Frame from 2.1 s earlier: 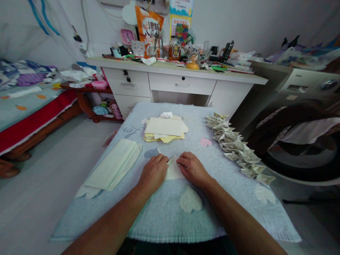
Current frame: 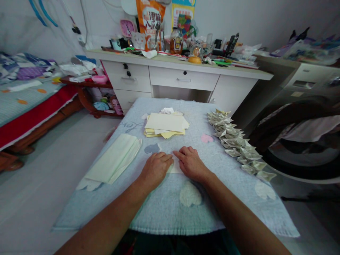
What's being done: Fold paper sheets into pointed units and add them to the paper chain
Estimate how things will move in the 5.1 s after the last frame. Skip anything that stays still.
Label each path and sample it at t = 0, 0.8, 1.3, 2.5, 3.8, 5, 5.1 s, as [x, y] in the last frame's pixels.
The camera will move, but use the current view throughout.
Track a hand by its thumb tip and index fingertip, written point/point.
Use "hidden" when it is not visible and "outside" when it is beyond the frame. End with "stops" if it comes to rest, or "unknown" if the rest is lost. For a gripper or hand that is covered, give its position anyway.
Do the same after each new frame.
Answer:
left hand: [170, 164]/[173, 164] [172, 166]/[174, 163] [171, 161]/[175, 158] [173, 163]/[177, 154] [174, 162]/[178, 159] stops
right hand: [181, 162]/[173, 153] [181, 162]/[174, 156] [181, 163]/[173, 156] [181, 164]/[174, 162] [182, 164]/[171, 159] [191, 165]/[188, 167] [186, 157]/[180, 158]

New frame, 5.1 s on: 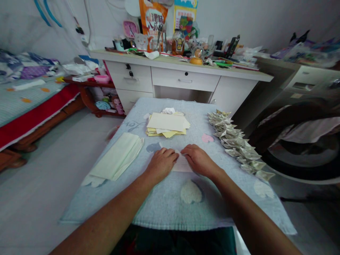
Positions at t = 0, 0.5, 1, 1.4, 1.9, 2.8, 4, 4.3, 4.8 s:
left hand: [175, 161]/[178, 158] [175, 162]/[177, 160] [174, 162]/[175, 159] [173, 163]/[173, 163] [168, 166]/[174, 160] [159, 173]/[164, 168] [174, 172]/[177, 161] stops
right hand: [186, 156]/[181, 157] [181, 156]/[177, 155] [180, 156]/[174, 153] [179, 159]/[175, 155] [177, 160]/[175, 155] [177, 161]/[175, 154] [178, 162]/[179, 159] [174, 176]/[179, 165] [177, 175]/[179, 166]

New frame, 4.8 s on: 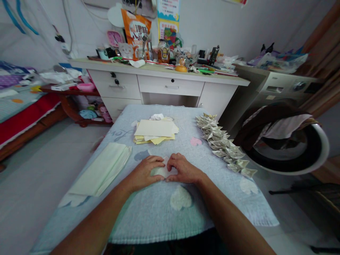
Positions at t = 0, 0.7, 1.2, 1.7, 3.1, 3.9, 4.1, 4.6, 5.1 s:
left hand: [163, 178]/[166, 168] [162, 178]/[166, 168] [163, 174]/[166, 168] [161, 173]/[165, 169] [163, 173]/[164, 174] [161, 173]/[161, 176] [159, 175]/[159, 177] [160, 172]/[161, 175] [161, 170]/[159, 173]
right hand: [166, 182]/[168, 172] [167, 182]/[168, 172] [171, 176]/[169, 172] [172, 172]/[170, 171] [172, 173]/[171, 173] [174, 174]/[172, 173] [174, 173]/[173, 174] [174, 171]/[174, 173] [173, 167]/[175, 169]

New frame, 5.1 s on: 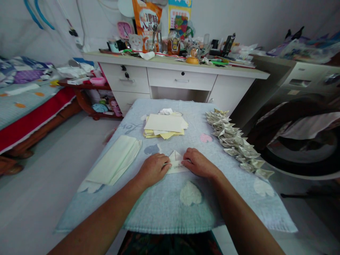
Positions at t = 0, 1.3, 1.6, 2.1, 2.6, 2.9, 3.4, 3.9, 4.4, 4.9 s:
folded cream paper sheet: [176, 162] [177, 162] [175, 162] [171, 162] [175, 163] [176, 163] [174, 163] [174, 158] [174, 155] [174, 170]
left hand: [171, 165]/[169, 168] [169, 167]/[176, 167] [168, 165]/[175, 166] [164, 166]/[164, 164] [162, 166]/[163, 165] [162, 166]/[163, 165] [167, 172]/[172, 164] [167, 160]/[170, 160] [168, 157]/[168, 159] [174, 165]/[176, 159]
right hand: [182, 162]/[185, 165] [186, 159]/[187, 156] [180, 162]/[178, 164] [171, 164]/[177, 161] [186, 163]/[189, 152] [195, 161]/[193, 150] [184, 172]/[179, 164] [184, 160]/[182, 159] [184, 154]/[183, 152] [178, 162]/[179, 161]

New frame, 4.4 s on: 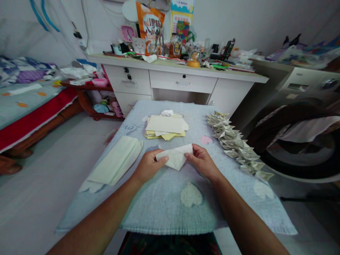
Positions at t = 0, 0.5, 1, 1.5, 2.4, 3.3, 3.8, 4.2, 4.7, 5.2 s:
folded cream paper sheet: [175, 156] [175, 170] [172, 156] [176, 159] stops
left hand: [169, 158]/[169, 160] [175, 165]/[177, 160] [169, 156]/[166, 151] [167, 158]/[167, 154] [173, 172]/[175, 166] [171, 166]/[171, 168] [171, 165]/[169, 166] [169, 162]/[168, 166] [167, 162]/[166, 163] [167, 162]/[167, 162]
right hand: [185, 155]/[184, 153] [179, 163]/[180, 162] [178, 165]/[178, 152] [183, 160]/[183, 152] [187, 166]/[183, 164] [189, 163]/[184, 165] [189, 161]/[190, 164] stops

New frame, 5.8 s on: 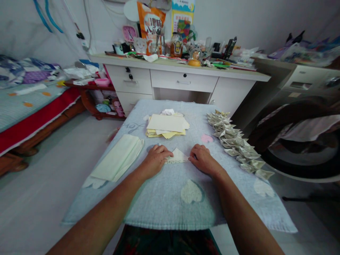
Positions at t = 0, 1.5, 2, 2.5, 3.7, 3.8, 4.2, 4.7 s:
left hand: [166, 159]/[174, 157] [167, 160]/[169, 159] [166, 160]/[167, 160] [166, 161]/[167, 160] [159, 159]/[168, 158] [161, 158]/[168, 158] [170, 165]/[170, 158] [169, 168]/[170, 158]
right hand: [190, 158]/[192, 159] [170, 179]/[169, 162] [166, 187]/[170, 163] [185, 184]/[185, 164] [180, 137]/[175, 130] [178, 136]/[176, 125] [176, 130]/[175, 128] [174, 134]/[175, 126]

